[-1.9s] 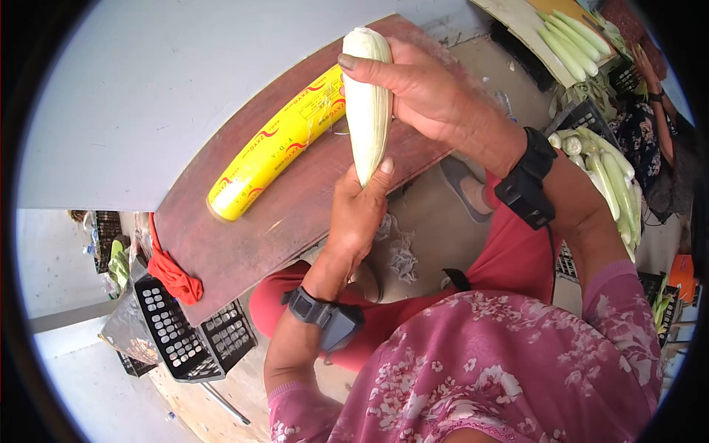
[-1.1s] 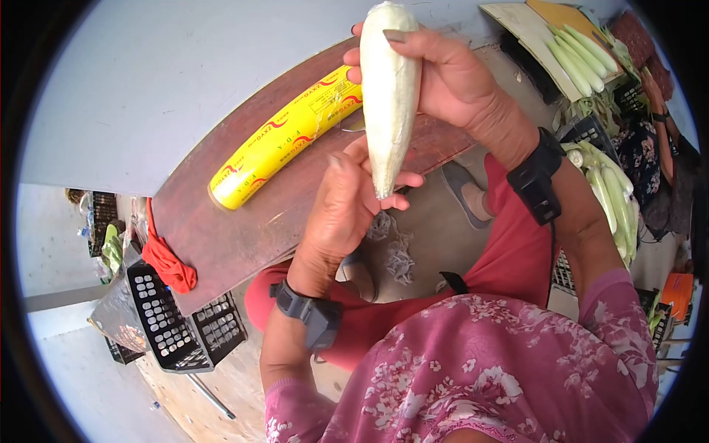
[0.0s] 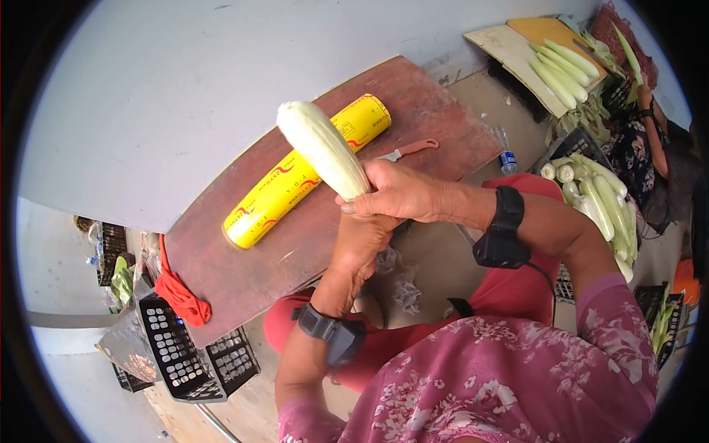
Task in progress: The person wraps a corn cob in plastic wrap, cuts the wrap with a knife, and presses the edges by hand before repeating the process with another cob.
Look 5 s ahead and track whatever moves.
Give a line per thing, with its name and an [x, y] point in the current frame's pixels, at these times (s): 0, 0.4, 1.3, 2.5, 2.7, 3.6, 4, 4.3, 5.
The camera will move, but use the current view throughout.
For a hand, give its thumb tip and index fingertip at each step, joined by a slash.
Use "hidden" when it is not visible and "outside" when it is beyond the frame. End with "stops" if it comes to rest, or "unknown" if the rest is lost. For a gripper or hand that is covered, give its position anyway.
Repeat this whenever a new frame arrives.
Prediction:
wrapped pale corn cob: [325, 150] [336, 125] [363, 131] [481, 126] [490, 124] [479, 118] [496, 114] [465, 103] [432, 142]
left hand: [398, 213]/[390, 203] [352, 173]/[342, 156] [385, 125]/[385, 112] [491, 163]/[488, 155] [497, 165]/[495, 157] [495, 178]/[488, 171] [502, 182]/[495, 179] [486, 186]/[475, 180] [397, 118]/[407, 94]
right hand: [346, 210]/[335, 193] [363, 178]/[358, 163] [408, 190]/[421, 179] [487, 98]/[454, 123] [498, 100]/[465, 127] [486, 99]/[451, 107] [501, 111]/[470, 88] [435, 142]/[471, 80] [457, 194]/[446, 107]

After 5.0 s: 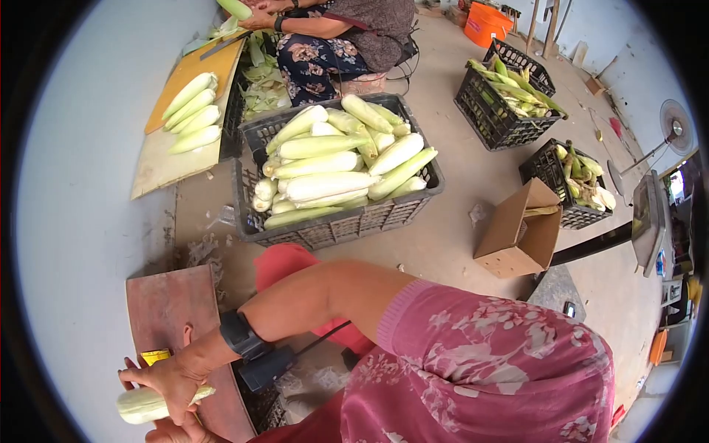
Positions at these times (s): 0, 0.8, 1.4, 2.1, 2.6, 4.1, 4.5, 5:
wrapped pale corn cob: [158, 402] [156, 410] [156, 414] [156, 423] [163, 404] [367, 118] [367, 121] [370, 125]
left hand: [142, 426]/[133, 376] [138, 424]/[126, 387] [136, 424]/[128, 404] [133, 436]/[133, 425] [137, 413]/[140, 395] [172, 367]/[169, 356] [172, 373]/[169, 364] [176, 389]/[174, 381]
right hand: [184, 424]/[136, 386] [183, 425]/[134, 390] [191, 414]/[144, 390] [184, 376]/[183, 368] [195, 420]/[166, 387] [376, 144]/[383, 112] [373, 151]/[385, 117] [396, 129]/[403, 130]

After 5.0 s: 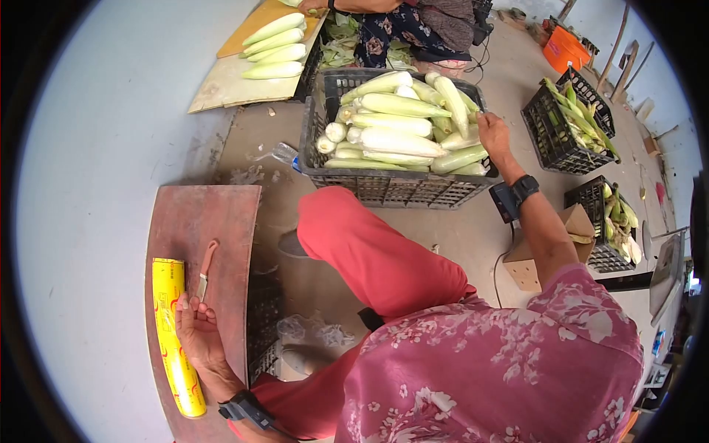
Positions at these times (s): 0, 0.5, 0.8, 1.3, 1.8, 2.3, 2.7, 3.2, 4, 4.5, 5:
knife with orange handle: [204, 275] [204, 275] [204, 275] [204, 275] [202, 280] [210, 246] [197, 233] [188, 240] [158, 264] [141, 303] [141, 303]
left hand: [184, 300]/[183, 292] [183, 304]/[181, 295] [164, 320]/[164, 313] [153, 365]/[155, 366] [167, 338]/[167, 340] [181, 315]/[174, 329] [176, 322]/[176, 328] [177, 322]/[171, 331] [152, 323]/[152, 322] [147, 333]/[150, 332] [164, 339]/[166, 340]
right hand: [476, 114]/[480, 118] [463, 141]/[471, 141] [459, 151]/[462, 151] [222, 222]/[214, 214] [218, 266]/[207, 261] [234, 219]/[233, 213] [233, 210]/[236, 205] [227, 215]/[226, 210] [211, 242]/[204, 231] [190, 260]/[180, 254] [172, 285]/[155, 282]

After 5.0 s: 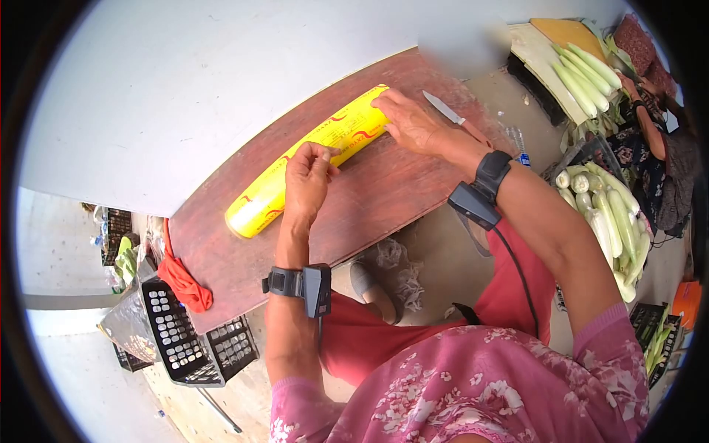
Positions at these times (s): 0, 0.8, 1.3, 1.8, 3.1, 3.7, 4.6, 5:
yellow plastic wrap roll: [310, 158] [314, 167] [320, 166] [319, 167] [326, 176] [315, 160] stops
left hand: [327, 152]/[331, 156] [333, 175]/[335, 179] [333, 173]/[338, 179] [332, 174]/[338, 177] [351, 199]/[354, 204] [294, 155]/[299, 159] [271, 138]/[275, 140] [272, 145]/[277, 148]
right hand: [389, 126]/[376, 104] [384, 126]/[385, 123] [409, 119]/[409, 114] [417, 125]/[419, 124] [428, 153]/[427, 152] [404, 130]/[402, 130] [388, 102]/[384, 102] [395, 126]/[389, 121]

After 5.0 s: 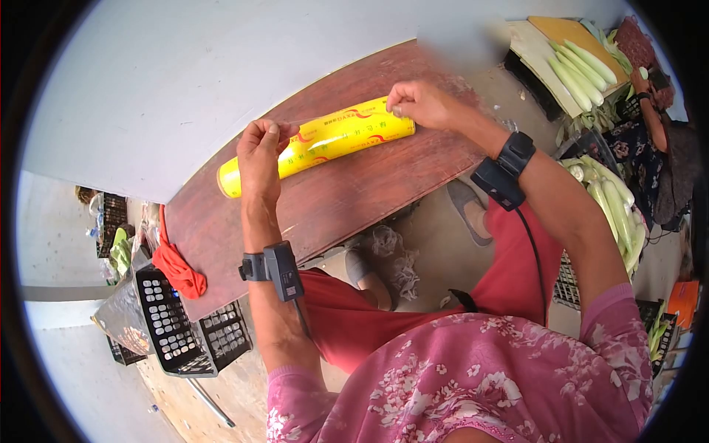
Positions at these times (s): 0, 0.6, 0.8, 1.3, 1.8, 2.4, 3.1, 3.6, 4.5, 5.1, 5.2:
yellow plastic wrap roll: [317, 143] [314, 144] [314, 147] [320, 158] [323, 164] [326, 171] [329, 180] stops
left hand: [272, 123]/[278, 126] [290, 159]/[291, 162] [313, 189]/[314, 195] [329, 229]/[335, 226] [331, 247]/[337, 246] [343, 252]/[344, 252] [343, 250]/[341, 250] stops
right hand: [393, 108]/[387, 104] [410, 137]/[398, 135] [413, 146]/[403, 147] [433, 176]/[419, 185] [439, 186]/[429, 195] [433, 201]/[430, 202] [438, 205]/[437, 202] [444, 204]/[433, 199] [463, 184]/[442, 174] [475, 201]/[473, 193] [485, 192]/[487, 187]

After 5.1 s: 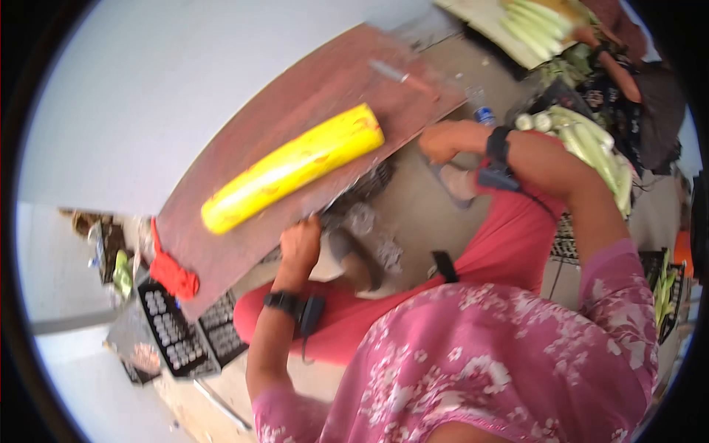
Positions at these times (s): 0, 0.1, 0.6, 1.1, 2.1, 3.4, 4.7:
pale green corn cob: [527, 39] [527, 39] [527, 39] [523, 35] [521, 36] [319, 183] [329, 183]
left hand: [310, 230]/[310, 228] [309, 230]/[309, 229] [310, 227]/[310, 228] [308, 230]/[309, 233] [309, 230]/[310, 224] [309, 231]/[308, 228] [291, 202]/[293, 203]
right hand: [437, 161]/[435, 155] [445, 150]/[447, 146] [520, 58]/[523, 44] [528, 52]/[541, 45] [531, 68]/[529, 50] [360, 172]/[336, 157] [364, 170]/[336, 165]

